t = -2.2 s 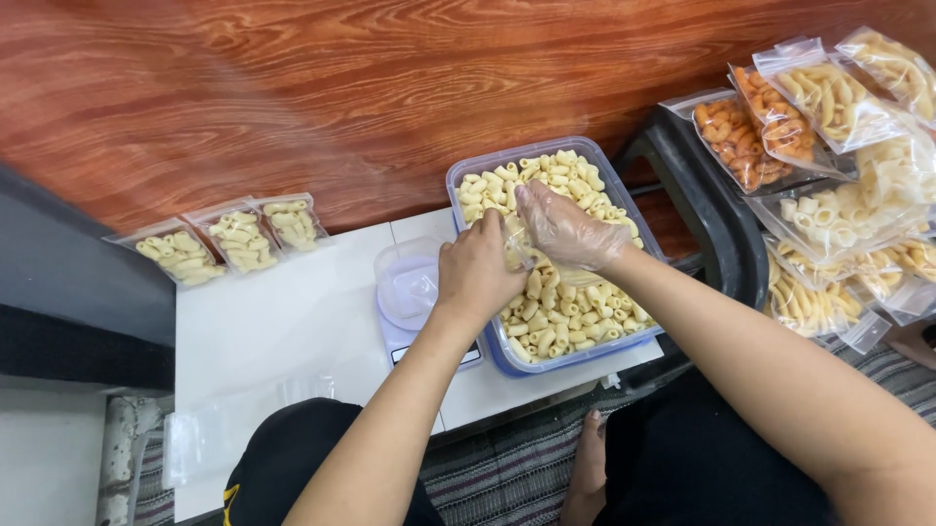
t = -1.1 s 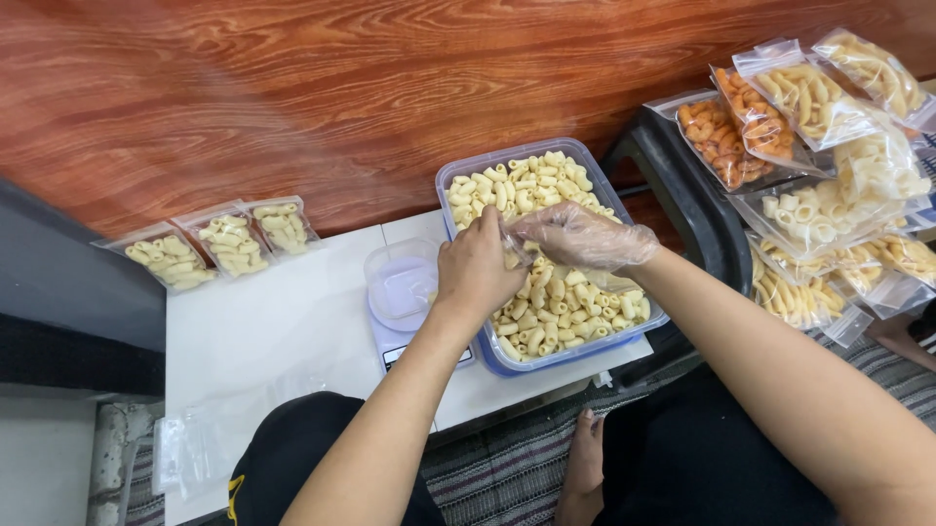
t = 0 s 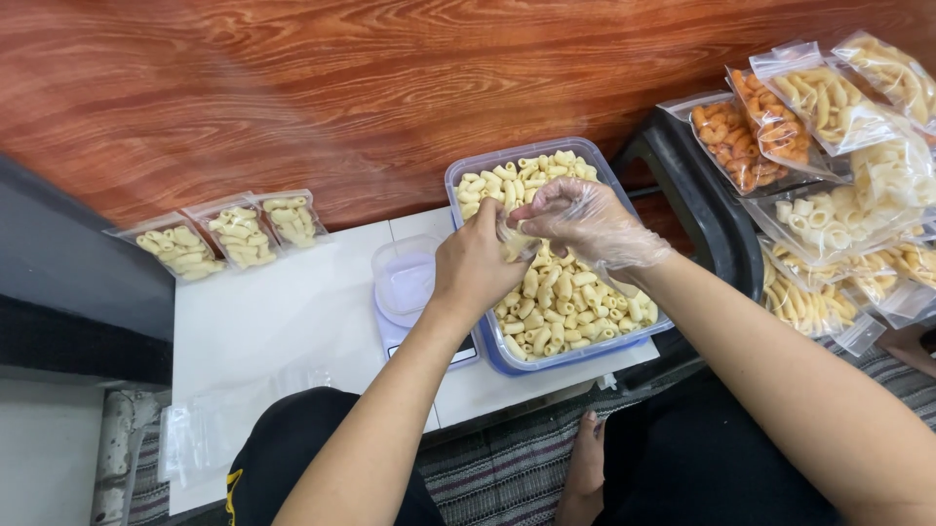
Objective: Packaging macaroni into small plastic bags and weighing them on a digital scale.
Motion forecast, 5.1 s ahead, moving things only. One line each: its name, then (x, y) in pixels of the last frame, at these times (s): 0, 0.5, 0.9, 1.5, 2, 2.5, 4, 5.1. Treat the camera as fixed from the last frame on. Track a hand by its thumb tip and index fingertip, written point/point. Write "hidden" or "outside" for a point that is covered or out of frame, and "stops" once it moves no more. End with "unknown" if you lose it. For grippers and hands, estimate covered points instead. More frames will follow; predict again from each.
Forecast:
small clear zip bag of macaroni: (515, 241) (505, 232) (498, 214) (464, 230) (457, 222) (438, 210) (457, 247) (430, 228)
left hand: (536, 249)/(502, 224) (523, 248)/(496, 211) (530, 237)/(439, 135) (480, 268)/(455, 216) (477, 247)/(452, 207) (462, 225)/(443, 203) (481, 271)/(464, 227) (426, 216)/(409, 206)
right hand: (524, 232)/(532, 212) (544, 228)/(511, 242) (545, 233)/(507, 236) (523, 262)/(489, 214) (526, 235)/(492, 203) (535, 239)/(488, 195) (497, 305)/(476, 245) (512, 239)/(451, 211)

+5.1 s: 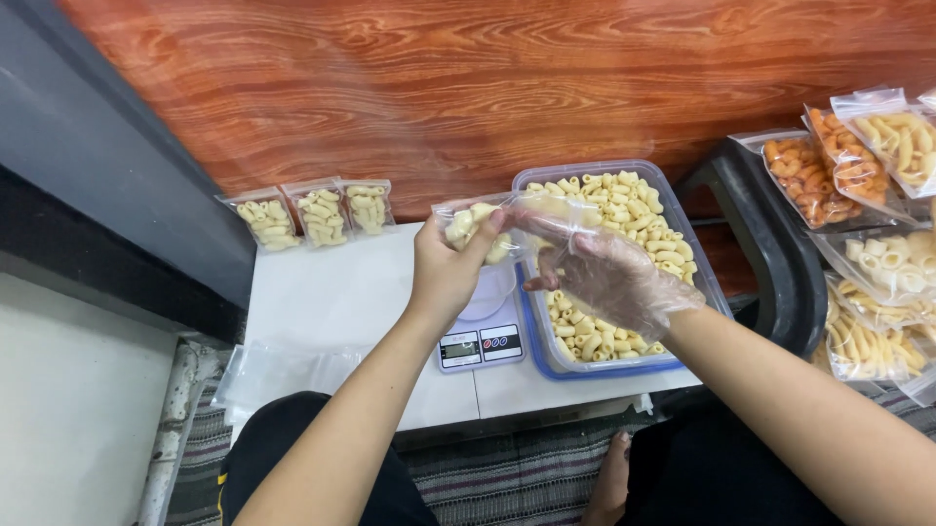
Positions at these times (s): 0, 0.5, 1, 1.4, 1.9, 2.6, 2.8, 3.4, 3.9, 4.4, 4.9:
small clear zip bag of macaroni: (502, 226) (502, 246) (493, 240) (497, 248) (498, 261) (496, 255) (493, 250) (486, 246) (481, 302) (498, 311) (518, 325)
left hand: (499, 215)/(482, 206) (519, 249)/(508, 240) (501, 237)/(492, 227) (505, 248)/(496, 231) (516, 260)/(509, 230) (510, 292)/(501, 272) (512, 284)/(503, 263) (501, 250)/(505, 246) (491, 309)/(502, 289) (510, 331)/(514, 322) (548, 329)/(551, 290)
right hand: (580, 242)/(522, 214) (566, 272)/(508, 238) (541, 276)/(514, 251) (541, 291)/(509, 267) (544, 301)/(505, 277) (527, 292)/(511, 280) (524, 288)/(505, 263) (521, 279)/(493, 249) (520, 289)/(501, 302) (522, 270)/(541, 280) (522, 232)/(554, 264)

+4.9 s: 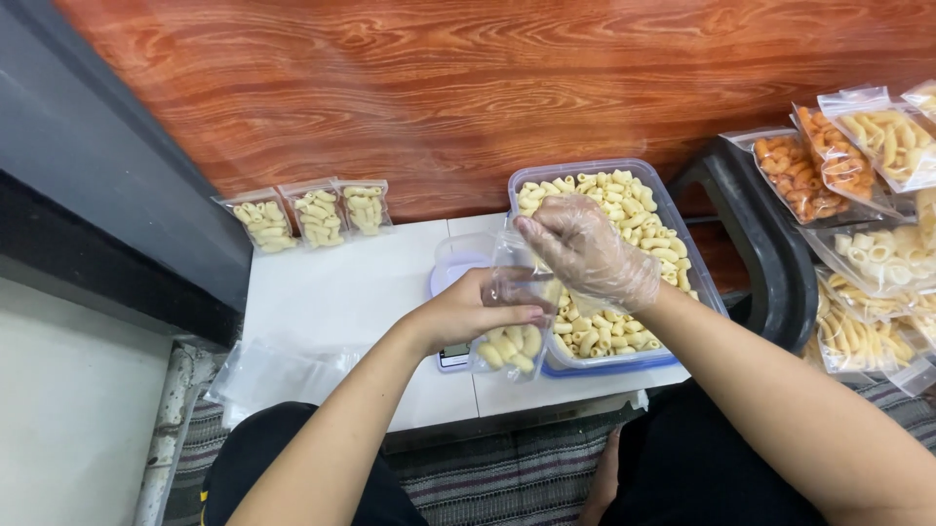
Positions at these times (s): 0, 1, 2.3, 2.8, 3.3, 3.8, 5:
small clear zip bag of macaroni: (515, 319) (479, 286) (496, 290) (498, 285) (491, 285) (491, 297) (492, 299)
left hand: (545, 322)/(547, 283) (494, 241)/(497, 223) (548, 314)/(516, 257) (548, 308)/(509, 247) (534, 309)/(502, 245) (547, 331)/(524, 258) (511, 315)/(500, 302)
right hand: (517, 225)/(550, 257) (591, 304)/(577, 271) (557, 301)/(529, 259) (541, 291)/(536, 252) (551, 289)/(531, 261) (512, 320)/(499, 316) (578, 261)/(561, 280)

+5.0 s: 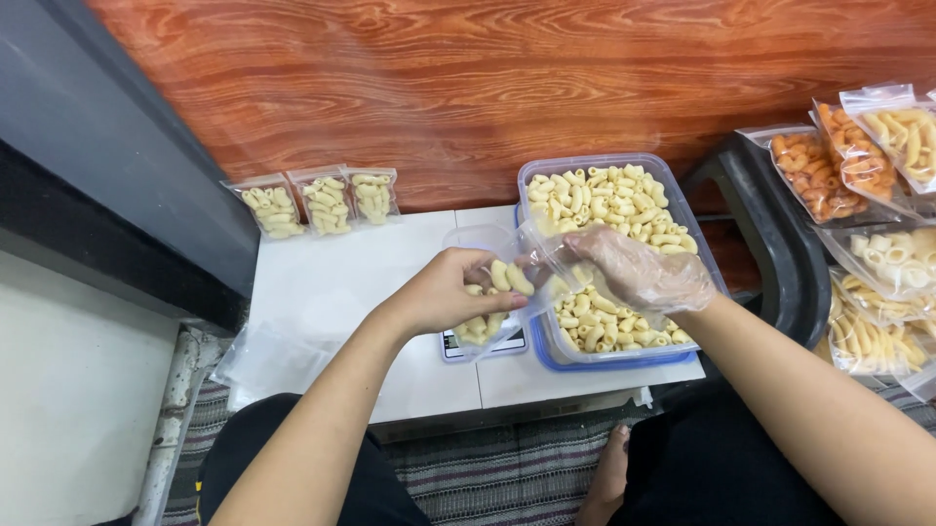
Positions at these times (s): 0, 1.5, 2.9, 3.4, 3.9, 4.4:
small clear zip bag of macaroni: (502, 291) (486, 280) (489, 254) (481, 264) (476, 272) (494, 266)
left hand: (521, 307)/(509, 294) (503, 245)/(494, 256) unknown
right hand: (591, 254)/(573, 273) (522, 256)/(518, 267) (521, 234)/(511, 226) (507, 266)/(500, 262) (515, 280)/(502, 260) (503, 298)/(492, 274)

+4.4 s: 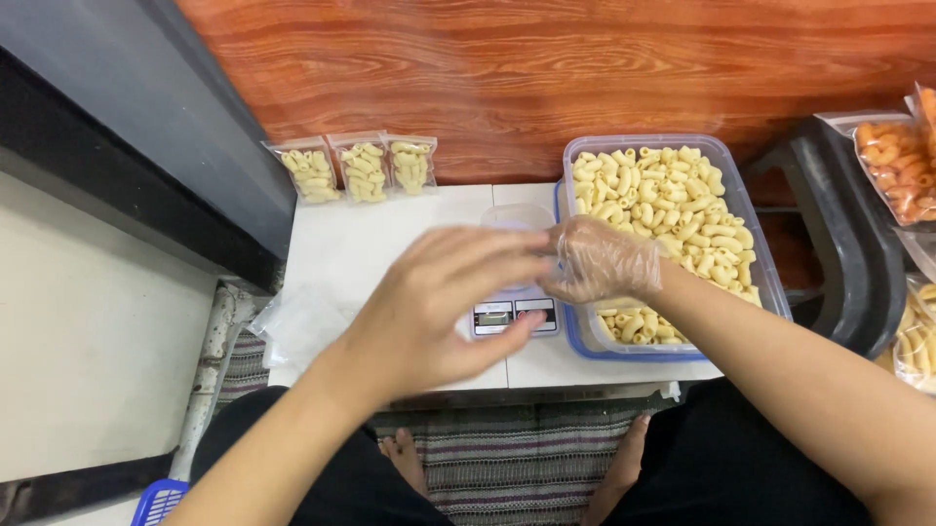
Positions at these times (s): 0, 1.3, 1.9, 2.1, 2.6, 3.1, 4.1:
small clear zip bag of macaroni: (529, 251) (514, 192) (522, 217) (525, 224) (535, 246) (546, 243) (546, 262)
left hand: (531, 318)/(542, 270) (560, 213)/(519, 144) (541, 236)/(531, 191) (543, 248)/(531, 196) (553, 275)/(548, 220) (568, 274)/(558, 217) (562, 297)/(545, 222)
right hand: (537, 285)/(526, 260) (616, 217)/(602, 225) (608, 272)/(595, 248) (610, 272)/(601, 246) (630, 249)/(628, 241) (610, 231)/(580, 247) (586, 217)/(545, 241)

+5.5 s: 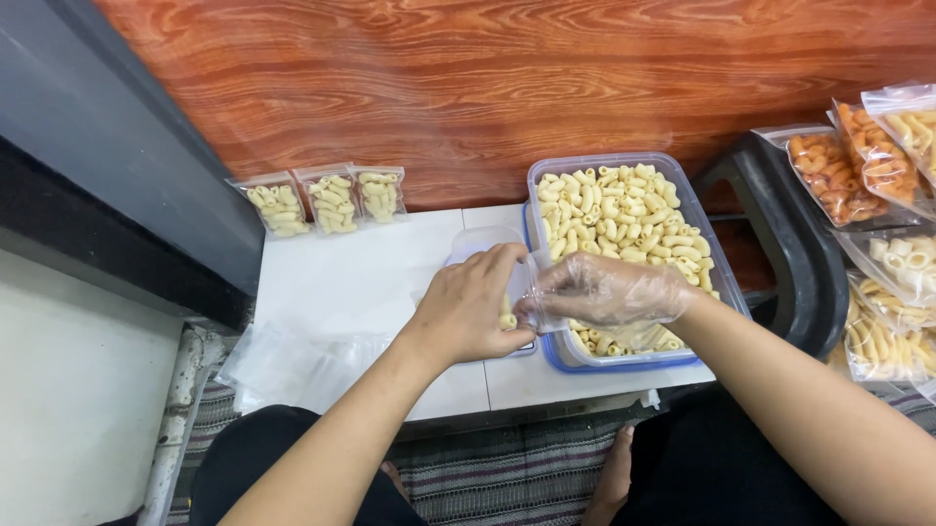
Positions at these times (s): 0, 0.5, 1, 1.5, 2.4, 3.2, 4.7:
small clear zip bag of macaroni: (515, 304) (492, 299) (482, 301) (481, 296) (483, 301) (488, 307) (488, 309)
left hand: (532, 327)/(523, 253) (505, 325)/(490, 295) (503, 313)/(484, 286) (503, 307)/(487, 275) (499, 307)/(496, 265) (517, 314)/(513, 277) (525, 289)/(511, 270)
right hand: (532, 312)/(531, 325) (546, 240)/(526, 275) (527, 292)/(502, 295) (535, 299)/(503, 276) (545, 307)/(526, 297) (553, 314)/(524, 301) (549, 313)/(519, 304)

